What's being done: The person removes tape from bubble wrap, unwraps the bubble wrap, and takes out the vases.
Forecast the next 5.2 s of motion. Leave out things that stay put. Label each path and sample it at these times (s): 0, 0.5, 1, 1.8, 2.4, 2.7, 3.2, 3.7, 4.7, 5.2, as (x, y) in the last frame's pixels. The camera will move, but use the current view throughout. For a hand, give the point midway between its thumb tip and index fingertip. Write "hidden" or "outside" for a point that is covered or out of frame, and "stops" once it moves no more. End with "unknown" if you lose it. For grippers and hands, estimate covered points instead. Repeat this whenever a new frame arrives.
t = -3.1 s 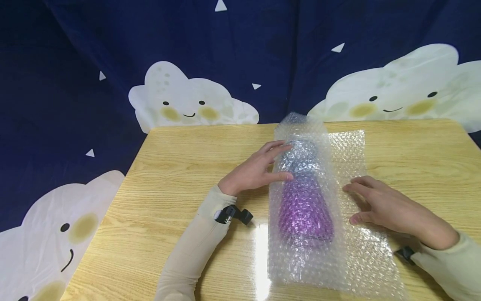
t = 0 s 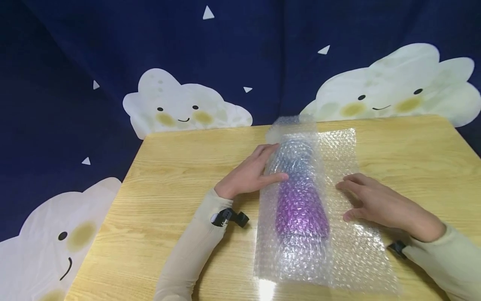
left hand: (286, 159) (283, 159) (279, 161) (276, 162) (282, 165) (284, 167) (288, 169) (290, 174) stops

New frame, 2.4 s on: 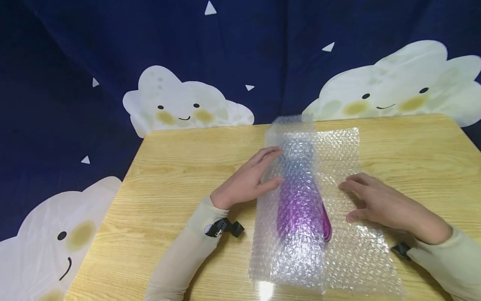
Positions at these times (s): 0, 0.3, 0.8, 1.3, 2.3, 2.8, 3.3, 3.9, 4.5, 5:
left hand: (285, 165) (287, 167) (291, 169) (293, 174) (293, 175) (292, 175) (292, 174) (288, 172) (280, 172) (277, 173)

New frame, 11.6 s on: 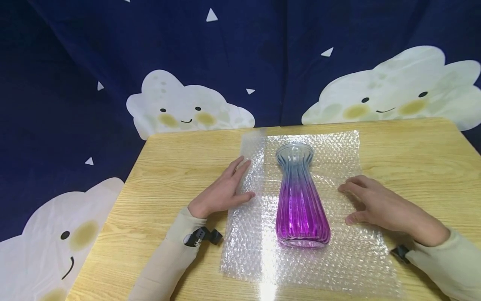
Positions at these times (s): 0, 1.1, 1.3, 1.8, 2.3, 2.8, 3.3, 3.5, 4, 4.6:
left hand: (254, 177) (254, 179) (253, 179) (251, 177) (247, 174) (246, 173) (245, 174) (245, 175) (249, 179) (247, 181)

